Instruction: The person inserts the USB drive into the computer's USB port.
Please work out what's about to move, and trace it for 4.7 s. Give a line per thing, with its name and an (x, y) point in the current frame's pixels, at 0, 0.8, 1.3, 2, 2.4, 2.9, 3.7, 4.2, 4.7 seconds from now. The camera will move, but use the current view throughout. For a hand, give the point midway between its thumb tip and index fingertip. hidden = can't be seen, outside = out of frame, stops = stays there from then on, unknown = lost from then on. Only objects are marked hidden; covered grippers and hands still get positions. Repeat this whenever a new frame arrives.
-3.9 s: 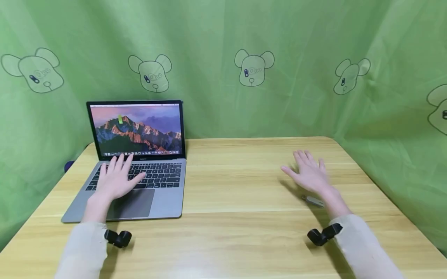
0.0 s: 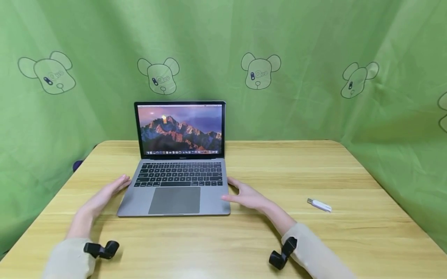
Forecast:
white USB drive: (319, 205) (319, 205) (319, 205) (319, 205) (319, 205) (319, 205) (319, 205) (319, 205) (255, 193)
left hand: (140, 175) (138, 177) (138, 178) (138, 177) (138, 178) (139, 179) (139, 190) (140, 199) (143, 202)

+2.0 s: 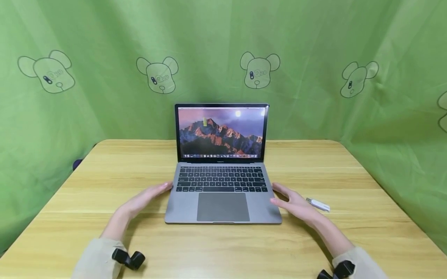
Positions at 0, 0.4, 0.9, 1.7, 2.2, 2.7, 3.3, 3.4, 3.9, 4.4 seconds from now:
white USB drive: (318, 204) (318, 204) (318, 204) (318, 204) (318, 204) (312, 201) (312, 198) (312, 198) (310, 188) (297, 176)
left hand: (181, 182) (181, 183) (182, 184) (183, 196) (186, 206) stops

